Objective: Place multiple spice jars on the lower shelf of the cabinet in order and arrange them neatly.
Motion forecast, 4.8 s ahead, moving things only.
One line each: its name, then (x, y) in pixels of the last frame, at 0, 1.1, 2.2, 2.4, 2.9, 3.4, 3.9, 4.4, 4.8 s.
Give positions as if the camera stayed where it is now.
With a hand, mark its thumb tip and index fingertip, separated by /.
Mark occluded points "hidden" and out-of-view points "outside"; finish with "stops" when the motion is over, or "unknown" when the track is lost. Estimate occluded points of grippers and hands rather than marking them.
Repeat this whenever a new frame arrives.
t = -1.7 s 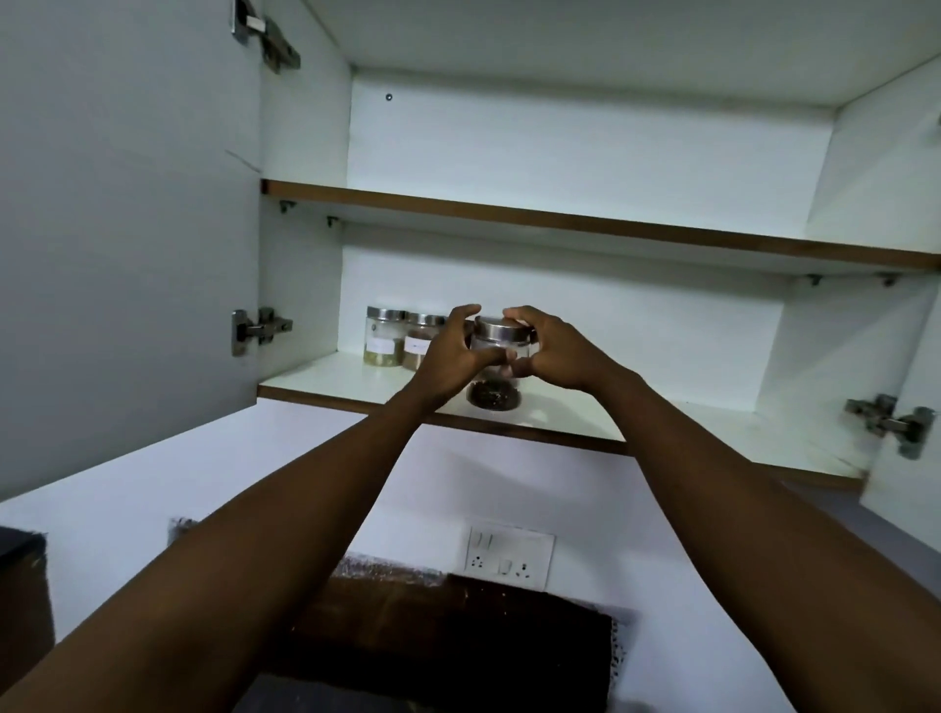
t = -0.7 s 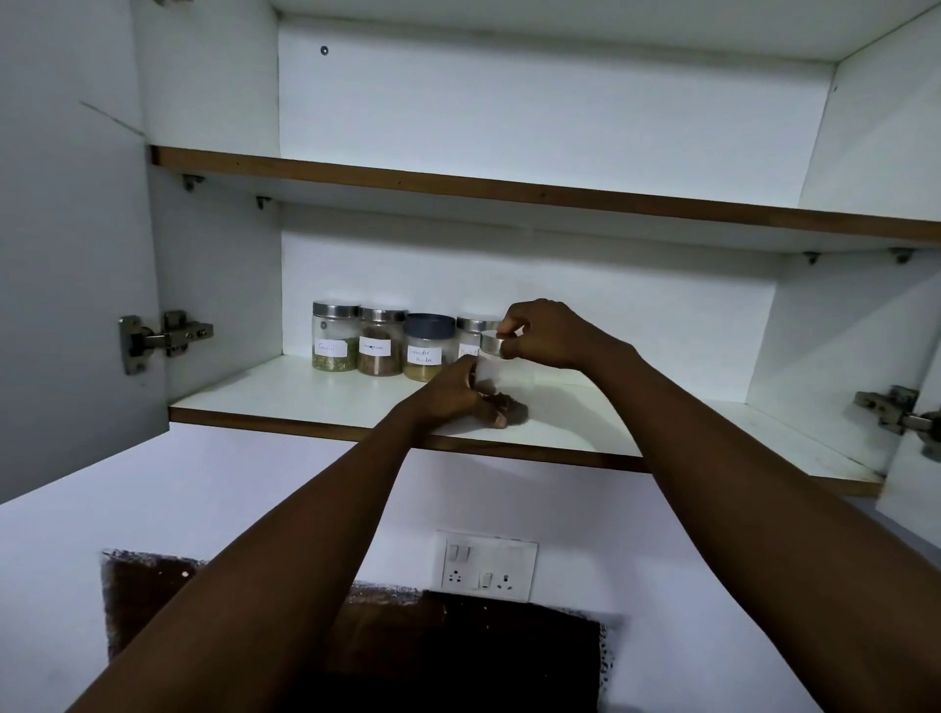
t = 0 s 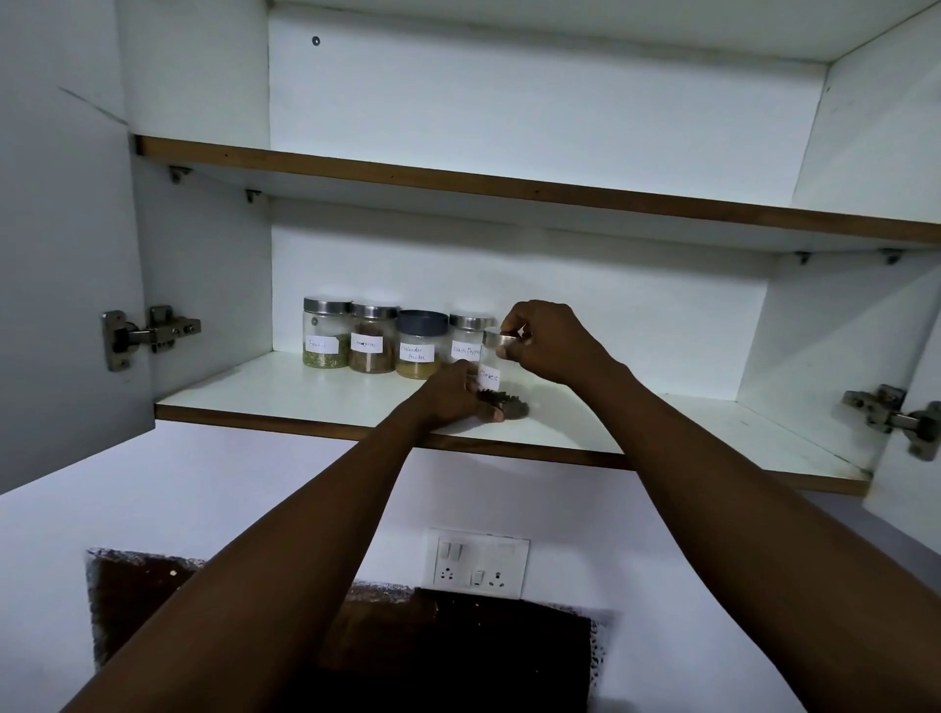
steel-lid jar of dark spice: (506, 375) (518, 358) (511, 351) stops
dark-lid jar of dark spice: hidden hidden hidden hidden hidden outside outside outside (190, 669)
left hand: (500, 419)/(478, 380) (505, 391)/(491, 366) (505, 397)/(501, 382) (502, 392)/(503, 378) (467, 433)/(471, 414) outside outside outside (246, 587)/(237, 538)
right hand: (503, 351)/(508, 335) (546, 338)/(527, 327) (520, 359)/(522, 322) (531, 351)/(532, 298) (469, 379)/(450, 369) outside outside outside (227, 627)/(279, 522)

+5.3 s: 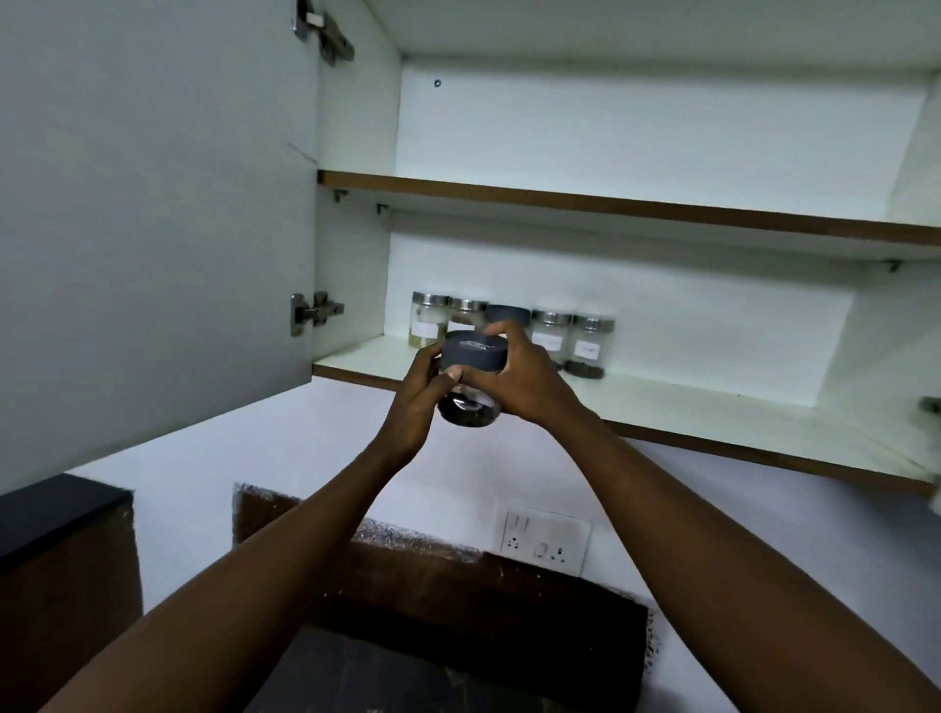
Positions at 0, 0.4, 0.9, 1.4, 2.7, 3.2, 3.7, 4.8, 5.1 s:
dark-lid jar of dark spice: (472, 378) (586, 361) (628, 365) (646, 362) (635, 354) stops
left hand: (453, 367)/(457, 347) (576, 386)/(579, 359) (641, 401)/(606, 361) (645, 398)/(617, 367) (634, 397)/(633, 383) (632, 395)/(627, 398) (532, 527)/(538, 483) outside (384, 710)/(375, 657)
right hand: (453, 371)/(484, 335) (570, 351)/(595, 327) (628, 361)/(630, 340) (655, 377)/(684, 366) (641, 385)/(639, 383) (650, 386)/(650, 387) (548, 523)/(541, 473) outside outside/(400, 649)

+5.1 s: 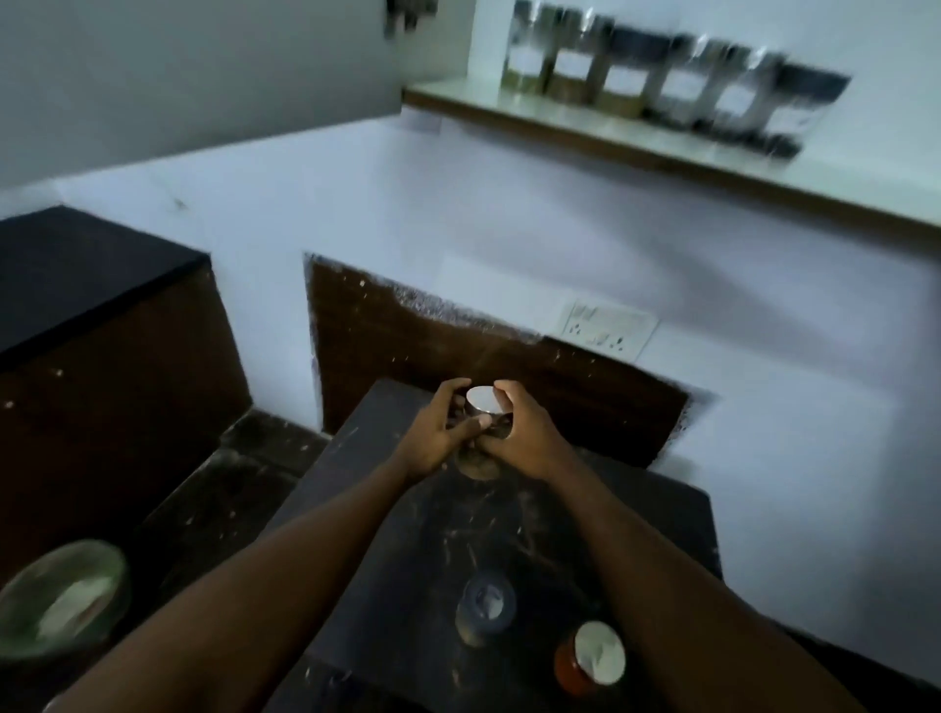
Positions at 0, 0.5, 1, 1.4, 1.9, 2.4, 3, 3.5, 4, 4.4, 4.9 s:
steel-lid jar of brown spice: (482, 432) (712, 197) (905, 94) (898, 121) (878, 121) (857, 119) (864, 120) (855, 121) stops
dark-lid jar of tan powder: (485, 609) (485, 609) (485, 609) (485, 609) (485, 609) (485, 609) (485, 609) (485, 609) (485, 609) (509, 616) (542, 522)
left hand: (486, 421)/(473, 387) (669, 261)/(663, 202) (882, 149)/(855, 107) (849, 170)/(822, 152) (849, 148)/(832, 154) (844, 170)/(833, 163) (849, 152)/(834, 162) (847, 245)/(867, 203) (592, 492)/(590, 447) (514, 634)/(494, 567) (562, 524)/(538, 477)
right hand: (470, 438)/(495, 384) (698, 214)/(705, 150) (887, 124)/(910, 52) (911, 136)/(920, 83) (873, 129)/(910, 80) (869, 128)/(900, 75) (869, 145)/outside (864, 238)/(883, 202) (598, 482)/(619, 453) (522, 607)/(523, 550) (524, 546)/(558, 471)

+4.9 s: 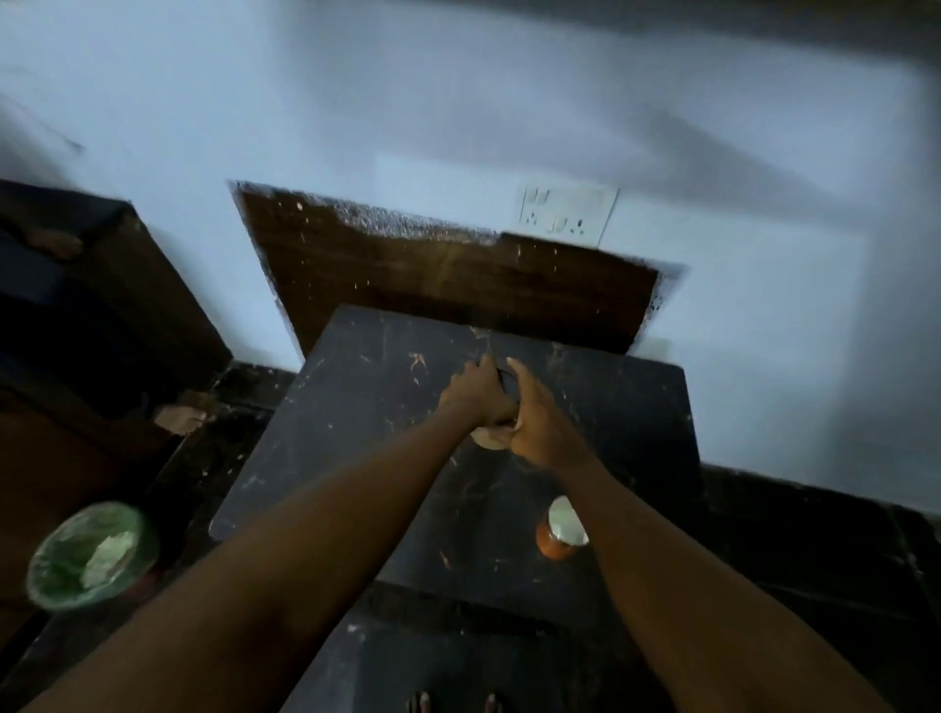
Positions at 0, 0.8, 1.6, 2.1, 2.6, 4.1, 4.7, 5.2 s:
dark-lid jar of tan powder: (498, 410) outside outside outside outside outside stops
left hand: (518, 409)/(493, 368) (689, 40)/outside outside outside outside outside (608, 405)/(603, 361) (577, 558)/(577, 486)
right hand: (480, 434)/(510, 358) outside outside outside outside outside (609, 397)/(638, 372) (580, 506)/(576, 488)

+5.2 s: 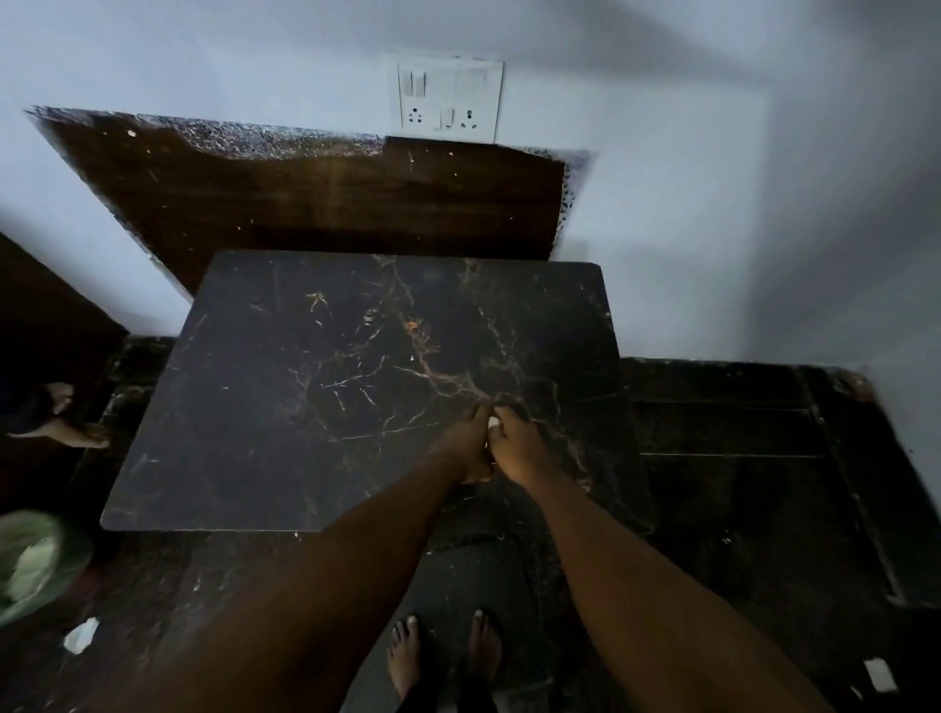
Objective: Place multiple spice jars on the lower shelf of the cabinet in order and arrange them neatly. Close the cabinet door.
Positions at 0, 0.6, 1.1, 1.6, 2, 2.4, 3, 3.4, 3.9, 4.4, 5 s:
steel-lid jar of orange powder: (491, 441) (487, 165) outside outside outside outside outside outside stops
left hand: (495, 475)/(490, 405) (493, 157)/(480, 117) outside outside outside outside outside outside outside unknown
right hand: (492, 424)/(489, 408) (472, 189)/(498, 95) outside outside outside outside outside outside outside unknown

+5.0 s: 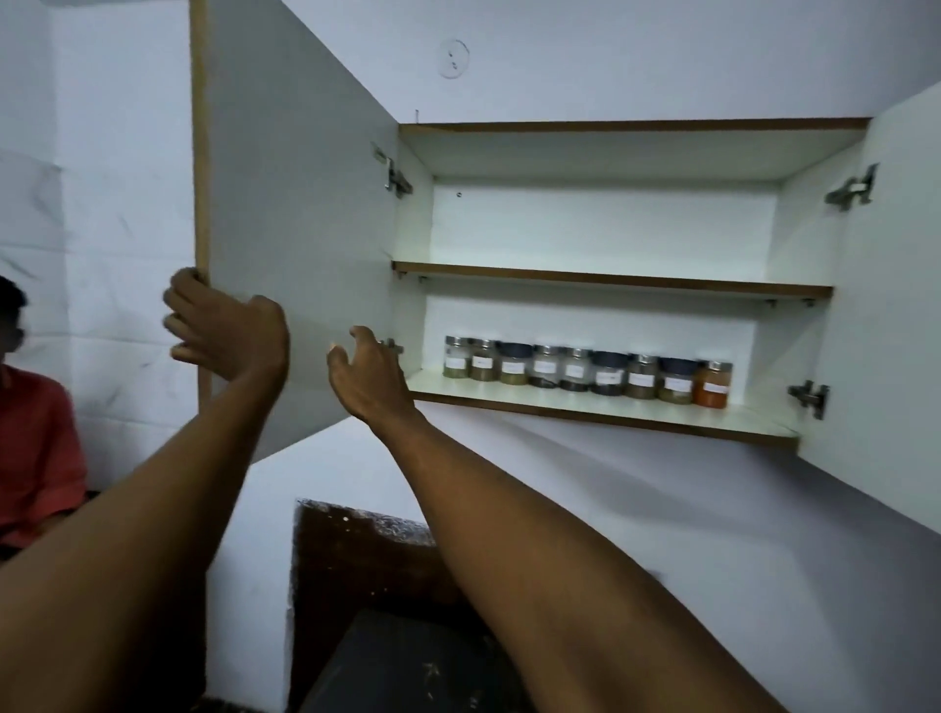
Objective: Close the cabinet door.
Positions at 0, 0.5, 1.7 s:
wooden cabinet door with white inside: (298, 235) (462, 255) (520, 273)
left hand: (245, 316)/(198, 283) (555, 343)/(533, 313) (892, 271)/(896, 241)
right hand: (334, 347)/(353, 333) (518, 386)/(528, 375) (841, 302)/(879, 273)

